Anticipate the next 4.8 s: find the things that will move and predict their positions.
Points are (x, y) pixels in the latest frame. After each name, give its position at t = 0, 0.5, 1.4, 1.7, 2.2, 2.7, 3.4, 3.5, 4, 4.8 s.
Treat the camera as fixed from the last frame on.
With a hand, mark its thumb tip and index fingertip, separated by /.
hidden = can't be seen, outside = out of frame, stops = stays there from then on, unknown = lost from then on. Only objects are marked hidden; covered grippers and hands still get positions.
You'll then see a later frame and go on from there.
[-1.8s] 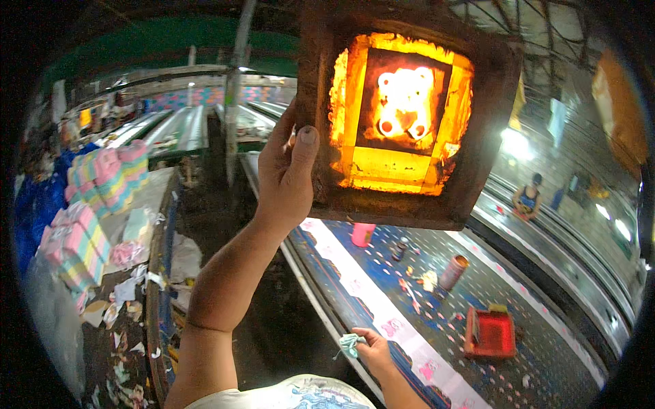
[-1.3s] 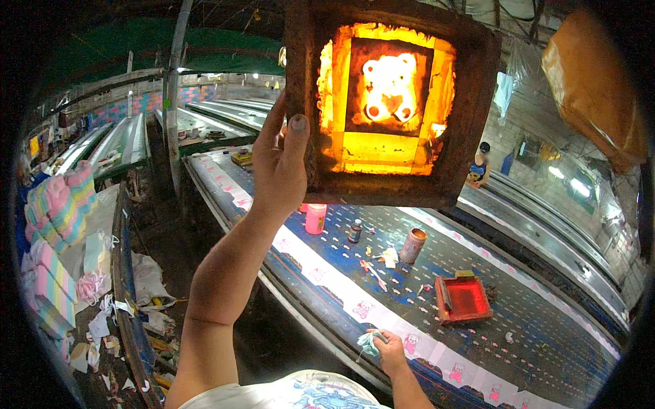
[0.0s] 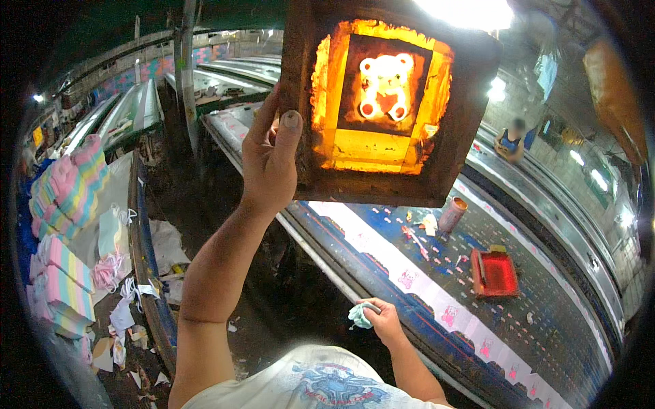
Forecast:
wooden screen-printing frame with teddy bear stencil: (385, 97) (229, 169) (211, 161) (257, 120) (271, 68) (282, 74) (272, 60) (276, 62) (293, 124) (285, 182)
light green rag: (361, 315) (348, 296) (332, 237) (325, 236) (326, 271) (325, 308) (318, 311) (316, 309) (368, 281) (398, 223)
left hand: (292, 113)/(286, 82) (216, 194)/(258, 185) (215, 172)/(239, 169) (223, 131)/(232, 127) (242, 82)/(253, 70) (253, 84)/(265, 71) (251, 70)/(263, 57) (254, 71)/(263, 58) (262, 116)/(267, 111) (262, 172)/(266, 173)
right hand: (363, 310)/(357, 304) (343, 286)/(343, 282) (317, 217)/(320, 216) (309, 213)/(313, 212) (311, 246)/(314, 245) (312, 286)/(313, 287) (302, 287)/(305, 287) (301, 285)/(304, 286) (353, 256)/(359, 253) (315, 197)/(320, 196)

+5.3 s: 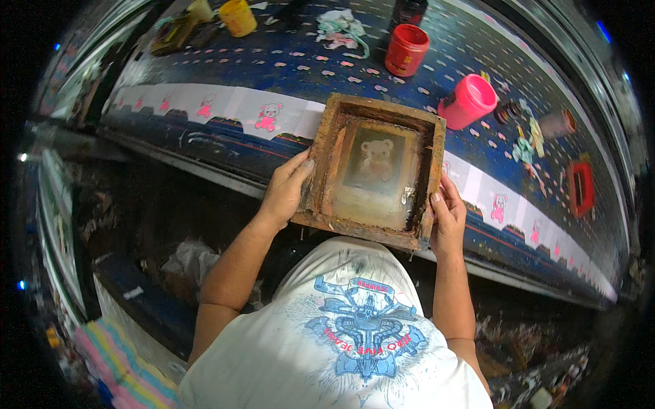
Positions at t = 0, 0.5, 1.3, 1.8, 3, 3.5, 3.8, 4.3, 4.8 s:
wooden screen-printing frame with teddy bear stencil: (374, 171) (453, 246) (357, 148) stops
left hand: (310, 161)/(320, 150) (417, 242)/(423, 211) (307, 150)/(304, 123) (304, 153)/(305, 128) (307, 154)/(307, 129) stops
right hand: (433, 193)/(436, 172) (483, 299)/(491, 283) (389, 191)/(408, 169) (384, 196)/(403, 177) (388, 201)/(403, 186) (394, 210)/(404, 193) (398, 214)/(407, 198) (405, 219)/(412, 203) (392, 199)/(402, 179)

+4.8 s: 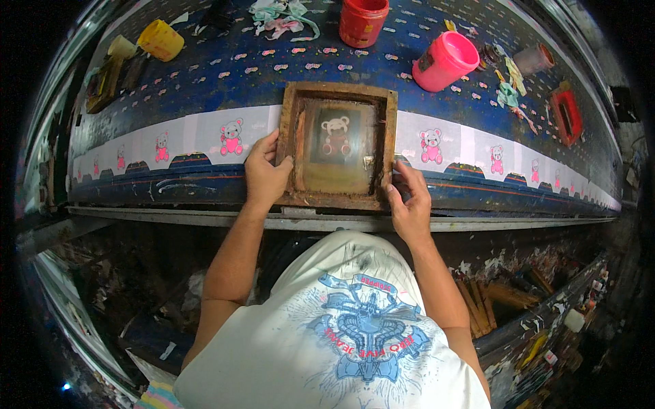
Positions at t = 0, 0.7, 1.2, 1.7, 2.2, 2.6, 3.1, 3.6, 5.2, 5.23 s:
wooden screen-printing frame with teddy bear stencil: (337, 144) (339, 133) (340, 137) (358, 177) (414, 244) (466, 307) (495, 332) (492, 303) (487, 218) (494, 219)
left hand: (288, 157)/(278, 129) (275, 160)/(259, 129) (264, 171)/(242, 135) (288, 184)/(280, 146) (299, 233)/(305, 207) (388, 294)/(401, 264) (458, 319)/(468, 283) (438, 301)/(446, 253) (452, 239)/(447, 196) (460, 240)/(455, 198)
right hand: (393, 185)/(398, 162) (400, 189)/(409, 161) (414, 204)/(428, 172) (412, 243)/(429, 213) (490, 274)/(473, 250) (500, 340)/(508, 306) (490, 368)/(504, 352) (486, 347)/(502, 331) (465, 285)/(467, 276) (468, 286)/(470, 276)

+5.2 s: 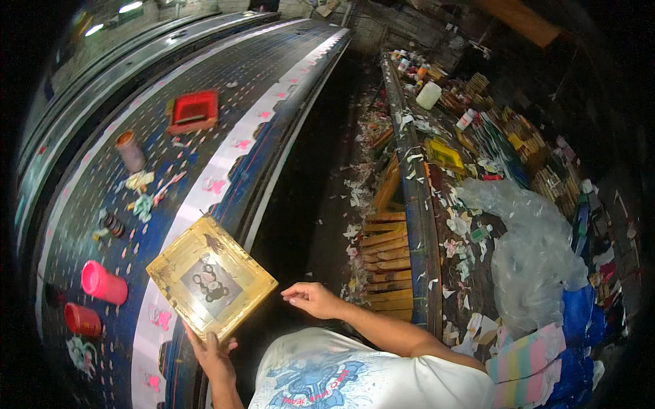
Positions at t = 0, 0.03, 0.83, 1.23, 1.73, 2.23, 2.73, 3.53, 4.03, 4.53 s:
wooden screen-printing frame with teddy bear stencil: (211, 280) (214, 271) (292, 151) (296, 114) (309, 92) (308, 79) (325, 80) (331, 79) (320, 98) (295, 154)
left hand: (211, 331)/(185, 319) (213, 323)/(187, 311) (286, 171)/(264, 172) (293, 128)/(274, 130) (309, 101)/(293, 102) (314, 87)/(298, 91) (332, 83)/(318, 87) (334, 86)/(316, 85) (342, 106)/(325, 114) (326, 176)/(321, 189)
right hand: (290, 300)/(283, 294) (294, 295)/(286, 289) (375, 206)/(371, 203) (367, 154)/(363, 150) (361, 135)/(358, 136) (356, 98)/(357, 103) (359, 88)/(352, 91) (356, 93)/(345, 96) (346, 105)/(335, 110) (318, 131)/(306, 138)

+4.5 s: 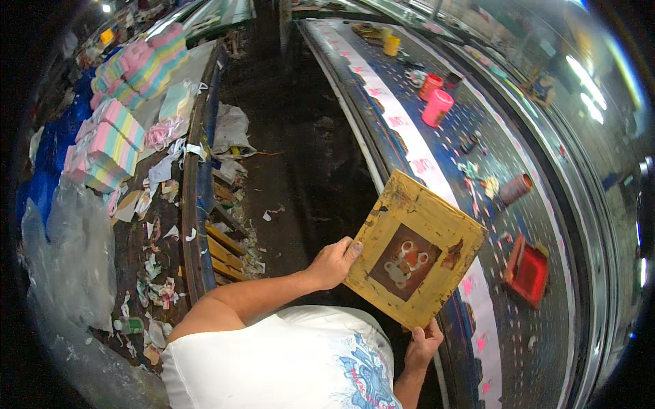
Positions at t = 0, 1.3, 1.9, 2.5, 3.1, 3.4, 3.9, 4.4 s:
wooden screen-printing frame with teddy bear stencil: (411, 254) (280, 98) (273, 67) (262, 54) (264, 26) (254, 26) (228, 27) (206, 34)
left hand: (360, 245)/(354, 252) (251, 112)/(251, 121) (238, 85)/(240, 85) (234, 69)/(238, 72) (253, 38)/(253, 40) (249, 31)/(248, 34) (232, 27)/(230, 31) (211, 36)/(211, 39)
right hand: (417, 325)/(420, 311) (318, 117)/(314, 116) (300, 68)/(299, 75) (284, 50)/(284, 57) (285, 26)/(285, 29) (279, 25)/(279, 25) (249, 20)/(247, 23) (221, 24)/(218, 29)

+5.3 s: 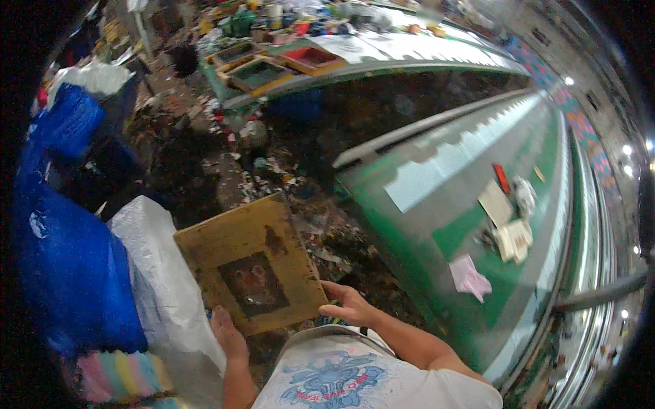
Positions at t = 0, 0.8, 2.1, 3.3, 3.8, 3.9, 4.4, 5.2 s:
wooden screen-printing frame with teddy bear stencil: (253, 271) (160, 138) (147, 120) (145, 118) (145, 123) (146, 119) (174, 96) (285, 66)
left hand: (215, 307)/(219, 304) (135, 162)/(146, 163) (137, 119)/(139, 138) (142, 125)/(138, 140) (135, 135)/(138, 151) (136, 131)/(135, 148) (176, 100)/(170, 119) (268, 68)/(256, 72)
right hand: (318, 309)/(310, 283) (239, 102)/(237, 96) (280, 42)/(282, 42) (297, 35)/(291, 34) (352, 14)/(350, 15) (355, 16)/(352, 16) (346, 23)/(343, 23) (407, 55)/(404, 53)

